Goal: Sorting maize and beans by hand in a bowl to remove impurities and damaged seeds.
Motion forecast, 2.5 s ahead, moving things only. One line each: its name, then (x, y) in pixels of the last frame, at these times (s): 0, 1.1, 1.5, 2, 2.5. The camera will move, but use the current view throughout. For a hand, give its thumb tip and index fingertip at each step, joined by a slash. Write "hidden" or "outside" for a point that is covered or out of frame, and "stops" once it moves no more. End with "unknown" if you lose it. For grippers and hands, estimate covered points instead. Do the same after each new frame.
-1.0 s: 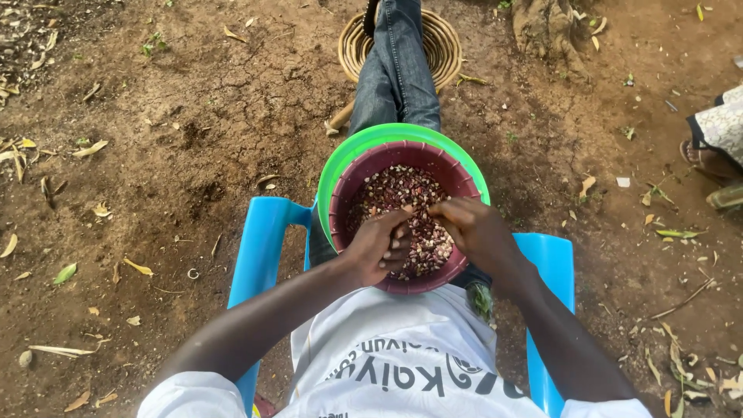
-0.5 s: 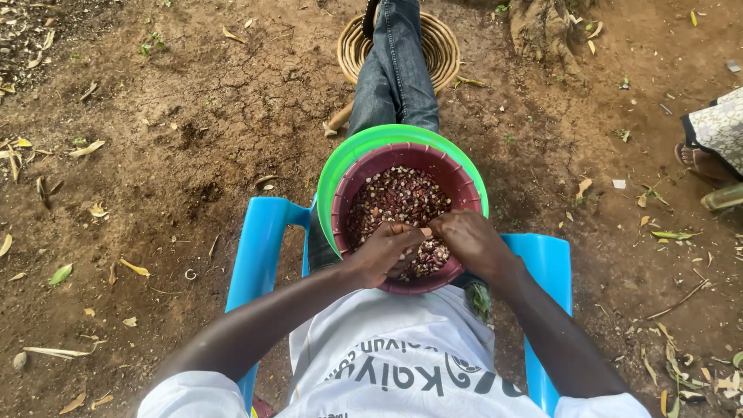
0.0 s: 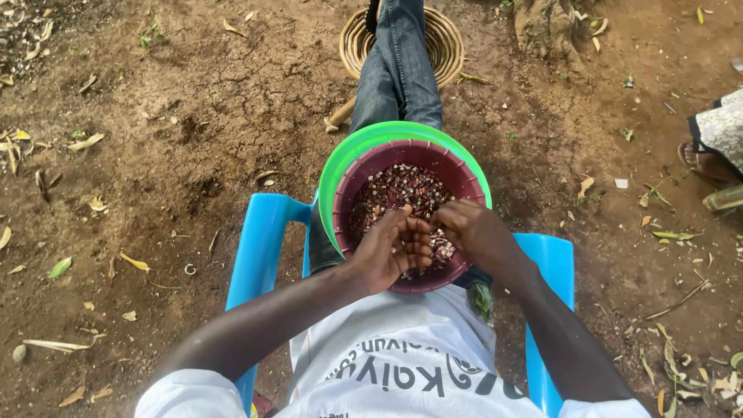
left hand: (409, 209)/(427, 229) (420, 218)/(407, 247) (418, 214)/(418, 245) (409, 206)/(431, 228) (406, 202)/(436, 225)
right hand: (443, 228)/(439, 228) (442, 231)/(444, 243) (442, 233)/(445, 238) (411, 247)/(404, 234) (437, 218)/(430, 200)

